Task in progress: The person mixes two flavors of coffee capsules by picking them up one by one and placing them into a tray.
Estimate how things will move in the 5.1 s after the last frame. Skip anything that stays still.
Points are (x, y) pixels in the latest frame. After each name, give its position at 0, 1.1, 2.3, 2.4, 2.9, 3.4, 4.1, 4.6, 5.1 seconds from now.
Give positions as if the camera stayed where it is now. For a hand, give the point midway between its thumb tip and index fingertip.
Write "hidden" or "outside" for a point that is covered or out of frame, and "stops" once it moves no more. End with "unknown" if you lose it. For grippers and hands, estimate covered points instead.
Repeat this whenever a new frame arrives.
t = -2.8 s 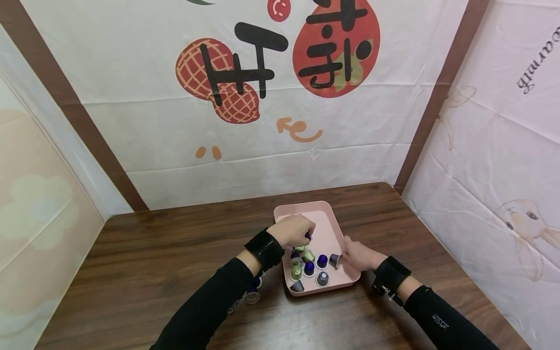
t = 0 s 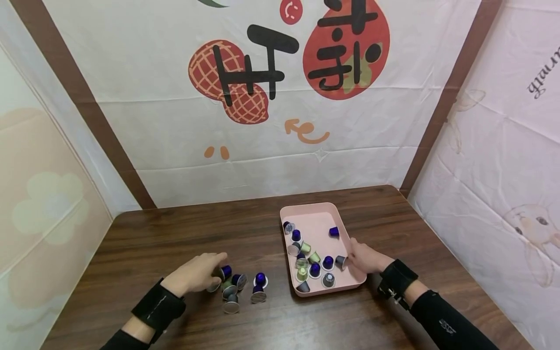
green coffee capsule: (214, 284) (213, 258) (288, 233) (291, 232) (307, 231) (309, 223) stops
left hand: (214, 272) (208, 260) (277, 236) (283, 235) (298, 232) (299, 224) (281, 214) (242, 240) (222, 268)

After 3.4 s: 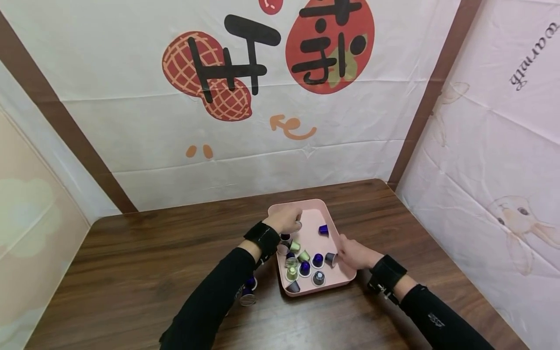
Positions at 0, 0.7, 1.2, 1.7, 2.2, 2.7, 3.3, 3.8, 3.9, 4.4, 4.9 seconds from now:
blue coffee capsule: (214, 277) (214, 277) (214, 277) (214, 277) (214, 277) (211, 276) (208, 262) (225, 247) (230, 243) (267, 229) (288, 227)
left hand: (287, 223) (268, 214) (228, 243) (208, 272) (207, 279) (204, 282) (203, 269) (221, 254) (226, 250) (259, 236) (282, 234)

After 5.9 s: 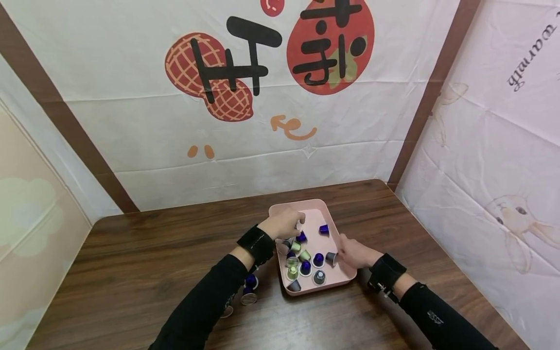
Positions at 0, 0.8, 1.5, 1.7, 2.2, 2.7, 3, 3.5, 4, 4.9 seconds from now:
green coffee capsule: (213, 298) (213, 298) (213, 297) (214, 297) (211, 291) (213, 276) (220, 267) (258, 253) (294, 242) (309, 242)
left hand: (290, 229) (240, 254) (212, 290) (211, 292) (204, 293) (205, 277) (212, 267) (246, 254) (280, 244) (297, 245)

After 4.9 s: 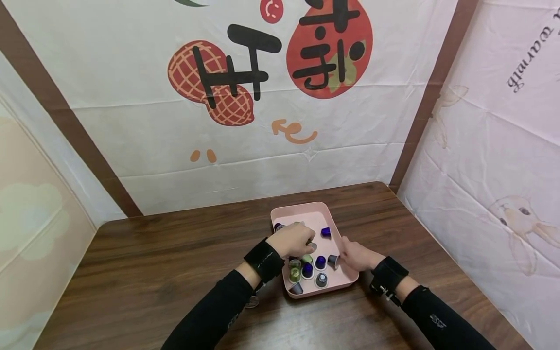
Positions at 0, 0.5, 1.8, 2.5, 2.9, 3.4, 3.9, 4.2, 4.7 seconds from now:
green coffee capsule: (311, 244) (317, 234) stops
blue coffee capsule: hidden hidden (230, 290) (229, 280) (241, 265) (268, 250) (295, 246) (301, 241) (308, 247)
left hand: (299, 247) (292, 240) (224, 291) (222, 282) (232, 268) (261, 252) (285, 247) (291, 243) (299, 242)

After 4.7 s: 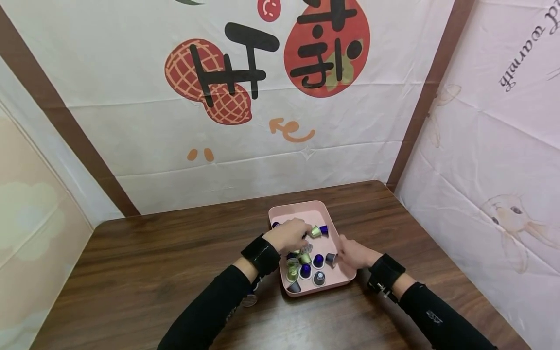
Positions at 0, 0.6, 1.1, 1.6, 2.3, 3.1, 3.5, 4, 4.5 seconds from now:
gray coffee capsule: (222, 311) (222, 311) (222, 311) (222, 302) (226, 296) (261, 257) (286, 252) (305, 248) (310, 242)
left hand: (297, 241) (267, 244) (227, 283) (218, 301) (219, 297) (256, 264) (278, 259) (297, 253) (301, 245)

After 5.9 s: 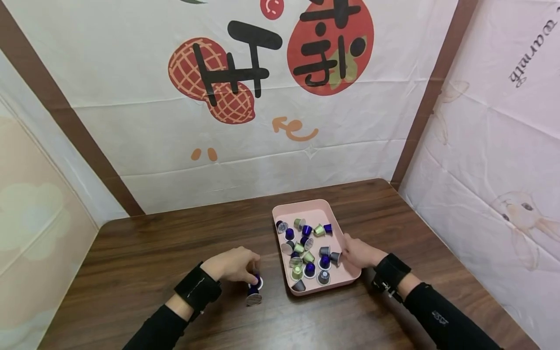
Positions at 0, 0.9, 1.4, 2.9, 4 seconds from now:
blue coffee capsule: (256, 279) (255, 274) (255, 264) (283, 214) (306, 213)
left hand: (247, 276) (247, 277) (246, 267) (274, 216) (296, 215)

